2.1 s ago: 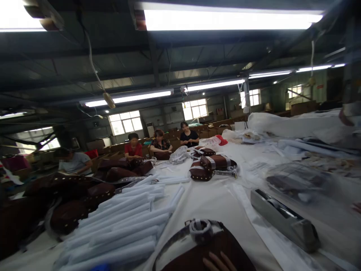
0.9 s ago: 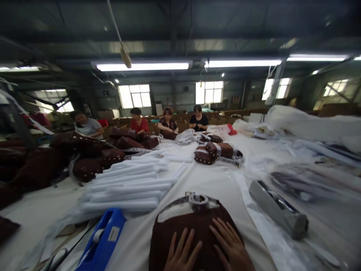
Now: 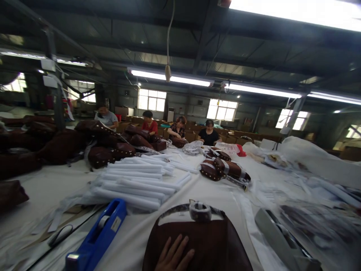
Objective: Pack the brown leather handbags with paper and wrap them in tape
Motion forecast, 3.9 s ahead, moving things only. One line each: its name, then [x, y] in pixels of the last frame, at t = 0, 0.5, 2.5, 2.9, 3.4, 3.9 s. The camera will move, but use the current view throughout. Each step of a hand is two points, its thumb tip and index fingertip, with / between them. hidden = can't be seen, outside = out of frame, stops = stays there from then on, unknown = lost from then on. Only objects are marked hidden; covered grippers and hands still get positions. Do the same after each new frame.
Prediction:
brown leather handbag: [196, 245] [197, 232] hidden [191, 264] [199, 266] [197, 267]
white paper roll: hidden hidden [161, 176] [210, 257] outside hidden
left hand: [186, 268]/[190, 249] [207, 268]/[208, 253] unknown

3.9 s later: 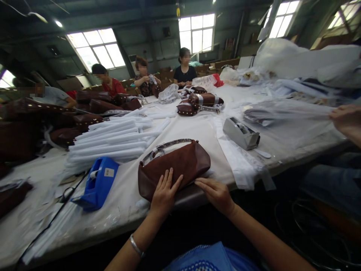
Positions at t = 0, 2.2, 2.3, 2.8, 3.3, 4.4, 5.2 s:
brown leather handbag: [174, 169] [172, 164] [164, 165] [160, 164] [158, 164] [167, 153] [171, 162]
white paper roll: hidden hidden hidden [177, 171] [176, 171] [183, 157] hidden
translucent white wrapping strip: hidden hidden hidden [234, 162] [213, 159] [193, 172] [190, 184]
left hand: [171, 188]/[182, 175] [173, 177]/[177, 168] [165, 179]/[173, 167] [162, 179]/[171, 165] [162, 178]/[169, 165] [168, 169]/[174, 156] [182, 175]/[186, 167]
right hand: [203, 184]/[193, 180] [192, 166]/[189, 161] [189, 168]/[184, 168] [229, 161]/[226, 159] [210, 179]/[205, 179] [210, 130]/[207, 124] [181, 143]/[183, 140]

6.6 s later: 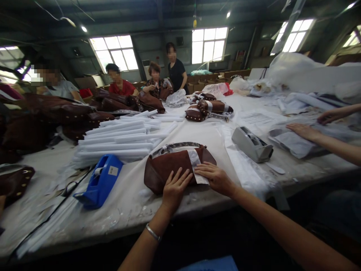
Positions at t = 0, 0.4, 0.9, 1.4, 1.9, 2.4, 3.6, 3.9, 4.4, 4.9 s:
translucent white wrapping strip: [197, 166] [198, 170] [197, 169] [198, 174] [198, 173] [198, 174] [195, 167] [195, 166] [195, 163] [196, 163]
left hand: [183, 182]/[192, 174] [186, 182]/[199, 172] [188, 185]/[200, 174] [186, 182]/[200, 172] [189, 185]/[200, 176] [190, 185]/[200, 176] [192, 188]/[198, 182] [192, 186]/[197, 182] [192, 184]/[200, 178] [190, 183]/[200, 172]
right hand: [204, 176]/[194, 172] [205, 182]/[194, 175] [198, 214]/[193, 200] [206, 207]/[202, 207] [213, 221]/[206, 221] [211, 208]/[201, 207] [210, 185]/[198, 184] [198, 167]/[195, 167] [195, 164]/[199, 165] [204, 157]/[204, 154]

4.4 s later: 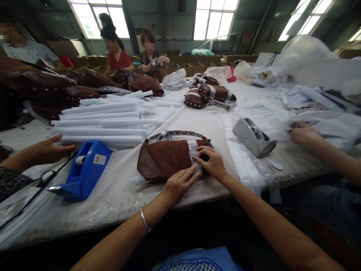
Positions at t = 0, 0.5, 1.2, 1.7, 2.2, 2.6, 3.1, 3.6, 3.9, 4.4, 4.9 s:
brown leather handbag: [172, 159] [175, 159] [172, 161] [171, 160] [172, 161] [172, 159] [175, 159] [175, 158] [177, 157] [180, 152] [177, 148]
translucent white wrapping strip: [195, 156] [196, 156] [196, 156] [195, 156] [195, 157] [193, 155] [195, 158] [195, 162] [197, 165] [193, 151] [189, 142]
piece of clear tape: hidden hidden hidden [276, 153] [258, 167] [195, 163] [194, 156] hidden hidden hidden hidden
left hand: [191, 179]/[200, 172] [188, 177]/[201, 166] [183, 180]/[202, 166] [183, 178]/[200, 166] [186, 178]/[200, 167] [189, 177]/[198, 167] [191, 177]/[198, 167] [191, 178]/[199, 168] [163, 177]/[171, 166] [163, 159]/[167, 150] unknown
right hand: [195, 157]/[199, 158] [205, 150]/[206, 146] [264, 130]/[267, 133] [278, 149]/[277, 154] [266, 170]/[256, 167] [197, 165]/[198, 164] [192, 152]/[197, 145] [182, 150]/[180, 138] [183, 151]/[179, 140] unknown

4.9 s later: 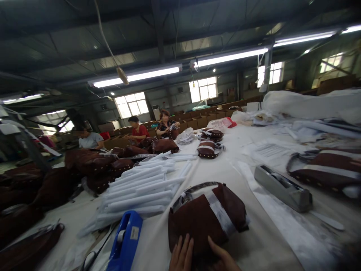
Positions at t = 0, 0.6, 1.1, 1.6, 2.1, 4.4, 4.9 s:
brown leather handbag: [204, 211] [199, 206] [199, 202] [191, 195] [205, 185] hidden hidden
white paper roll: hidden [208, 210] [207, 206] [192, 195] hidden hidden hidden
translucent white wrapping strip: [215, 202] [207, 191] [205, 187] [192, 180] [213, 178] hidden hidden
translucent white wrapping strip: hidden [268, 203] [254, 198] [237, 211] [217, 224] [191, 193] [193, 193]

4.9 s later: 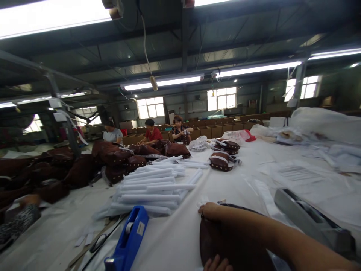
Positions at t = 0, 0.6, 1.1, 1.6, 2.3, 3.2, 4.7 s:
brown leather handbag: hidden [251, 257] [247, 251] [245, 252] [244, 256] [245, 252] [243, 243]
translucent white wrapping strip: hidden outside outside outside outside [268, 254] [265, 247]
translucent white wrapping strip: [202, 204] [208, 212] [209, 211] [211, 213] [212, 219] [228, 267] [224, 267]
right hand: [205, 215]/[203, 217] [209, 207]/[206, 210] [217, 219]/[218, 213] [210, 200]/[210, 203] [222, 221]/[218, 216] outside outside

